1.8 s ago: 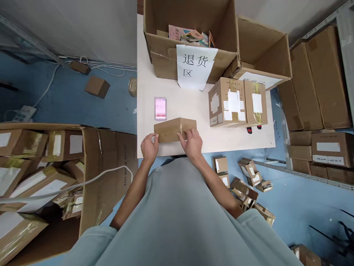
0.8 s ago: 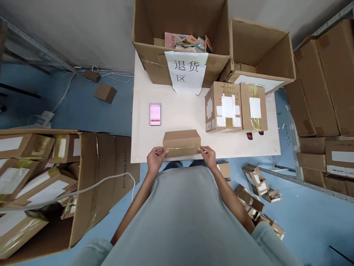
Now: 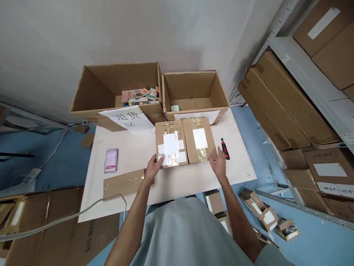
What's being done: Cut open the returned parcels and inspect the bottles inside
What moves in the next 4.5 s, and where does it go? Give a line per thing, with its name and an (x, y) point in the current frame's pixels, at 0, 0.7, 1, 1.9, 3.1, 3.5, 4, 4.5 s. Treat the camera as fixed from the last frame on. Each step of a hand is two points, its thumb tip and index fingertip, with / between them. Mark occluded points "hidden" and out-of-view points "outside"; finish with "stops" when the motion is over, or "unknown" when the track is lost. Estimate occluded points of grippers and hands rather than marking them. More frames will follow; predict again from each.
small long taped cardboard parcel: (124, 184) (124, 184) (124, 184) (133, 183) stops
red and black utility knife: (225, 149) (225, 149) (225, 150) (176, 189) (127, 195) (131, 197) (127, 197) (119, 199)
left hand: (164, 155)/(160, 154) (173, 153)/(170, 152) (171, 154)/(166, 151) (110, 193)/(110, 184) (109, 201)/(112, 192) stops
right hand: (208, 152)/(216, 146) (226, 153)/(224, 151) (218, 161)/(219, 157) (171, 194)/(174, 192) (122, 201)/(123, 193) (135, 200)/(125, 197) (128, 202)/(123, 196) (119, 204)/(116, 197)

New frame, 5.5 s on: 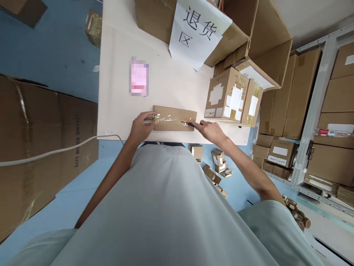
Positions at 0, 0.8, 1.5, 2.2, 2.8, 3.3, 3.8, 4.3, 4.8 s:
small long taped cardboard parcel: (174, 119) (175, 116) (173, 115) (166, 114) (186, 114) stops
red and black utility knife: (191, 124) (202, 120) (195, 125) (193, 117) (206, 116) (181, 125) (178, 123) (176, 123) (176, 128)
left hand: (158, 121)/(157, 114) (160, 111)/(155, 111) (163, 113)/(154, 110) (143, 110)/(138, 109) (168, 106)/(166, 102) (176, 109)/(174, 103) stops
right hand: (202, 128)/(192, 121) (207, 123)/(202, 119) (196, 125)/(191, 124) (194, 117)/(188, 119) (205, 118)/(201, 112) (182, 131)/(179, 117) (178, 128)/(179, 115) (174, 131)/(178, 116) (175, 144)/(178, 123)

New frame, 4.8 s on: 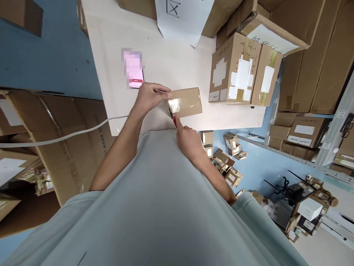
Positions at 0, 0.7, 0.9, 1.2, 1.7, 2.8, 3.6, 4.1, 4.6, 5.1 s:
small long taped cardboard parcel: (184, 103) (183, 100) (183, 100) (183, 100) (183, 101) (159, 109) (182, 108) stops
red and black utility knife: (174, 119) (208, 109) (204, 108) (203, 104) (205, 114) (188, 108) (188, 109) (179, 111) (177, 109) (208, 109)
left hand: (172, 96)/(170, 92) (198, 101)/(199, 102) (197, 101)/(198, 101) (197, 101)/(198, 102) (198, 101)/(200, 101) (151, 116)/(140, 104) (166, 110)/(164, 104) stops
right hand: (176, 136)/(176, 113) (209, 117)/(209, 102) (204, 115)/(205, 99) (204, 118)/(202, 99) (203, 123)/(203, 103) (186, 105)/(187, 109) (190, 112)/(188, 108) (180, 112)/(178, 109) (181, 112)/(179, 107) (214, 112)/(211, 108)

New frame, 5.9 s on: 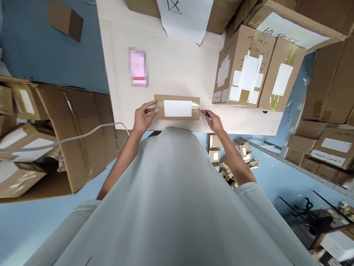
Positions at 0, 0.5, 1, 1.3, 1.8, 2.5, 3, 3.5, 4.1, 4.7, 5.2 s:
small long taped cardboard parcel: (177, 108) (173, 109) (170, 108) (181, 105) (179, 105) (180, 106) (181, 106) (181, 106) (180, 106) (178, 103) (177, 103)
red and black utility knife: (206, 113) (199, 112) (198, 111) (202, 106) (183, 115) (169, 114) (169, 121) (172, 124) (171, 121) (204, 109) (198, 106)
left hand: (160, 109)/(157, 102) (154, 110)/(151, 103) (149, 110)/(146, 101) (166, 114)/(167, 106) (163, 99)/(164, 92) (168, 98)/(166, 95) (167, 101)/(166, 97) (165, 100)/(165, 96) (166, 99)/(163, 97) (196, 101)/(196, 101) (194, 101)/(195, 102)
right hand: (205, 114)/(203, 111) (197, 114)/(195, 113) (196, 114)/(193, 113) (200, 109)/(198, 104) (180, 122)/(184, 108) (169, 123)/(173, 108) (172, 134)/(173, 115) (175, 134)/(176, 117) (183, 131)/(175, 119) (205, 116)/(207, 101) (201, 118)/(201, 101)

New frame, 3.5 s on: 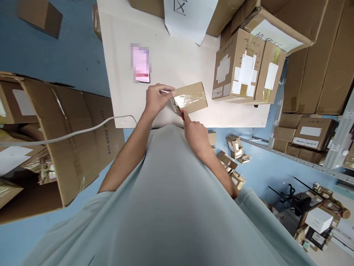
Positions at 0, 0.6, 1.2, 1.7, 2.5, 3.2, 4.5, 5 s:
red and black utility knife: (183, 115) (198, 112) (243, 85) (234, 75) (232, 91) (234, 91) (236, 89) (222, 100)
left hand: (174, 93)/(174, 90) (177, 91)/(172, 90) (206, 92)/(204, 93) (203, 92)/(203, 94) (202, 93)/(201, 98) (201, 94)/(200, 97) (201, 94)/(201, 96) (198, 92)/(199, 92)
right hand: (187, 124)/(186, 109) (193, 122)/(183, 111) (214, 106)/(213, 93) (210, 109)/(208, 93) (210, 122)/(207, 104) (210, 121)/(207, 102) (207, 115)/(208, 101) (211, 113)/(213, 104)

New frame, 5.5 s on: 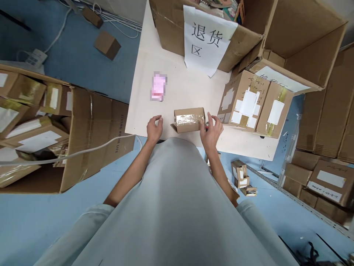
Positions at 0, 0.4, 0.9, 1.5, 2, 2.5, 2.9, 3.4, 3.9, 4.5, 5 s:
small long taped cardboard parcel: (189, 120) (195, 120) (181, 118) (177, 118) (188, 121) (188, 124) (188, 122) (187, 125) (188, 120) (188, 123) (189, 123)
left hand: (161, 118)/(162, 117) (174, 120)/(175, 122) (171, 120)/(166, 113) (157, 121)/(156, 113) (170, 118)/(170, 118) (171, 120)/(169, 124) (172, 116)/(167, 124) (178, 131)/(169, 116) (179, 132)/(170, 114) (179, 131)/(189, 124) (174, 129)/(175, 111)
right hand: (203, 121)/(207, 113) (207, 120)/(210, 113) (194, 121)/(200, 114) (194, 123)/(194, 122) (203, 127)/(203, 127) (203, 128)/(204, 135) (204, 127)/(204, 132) (202, 126)/(202, 114) (205, 109)/(207, 116) (191, 124)/(191, 124) (201, 136)/(206, 125)

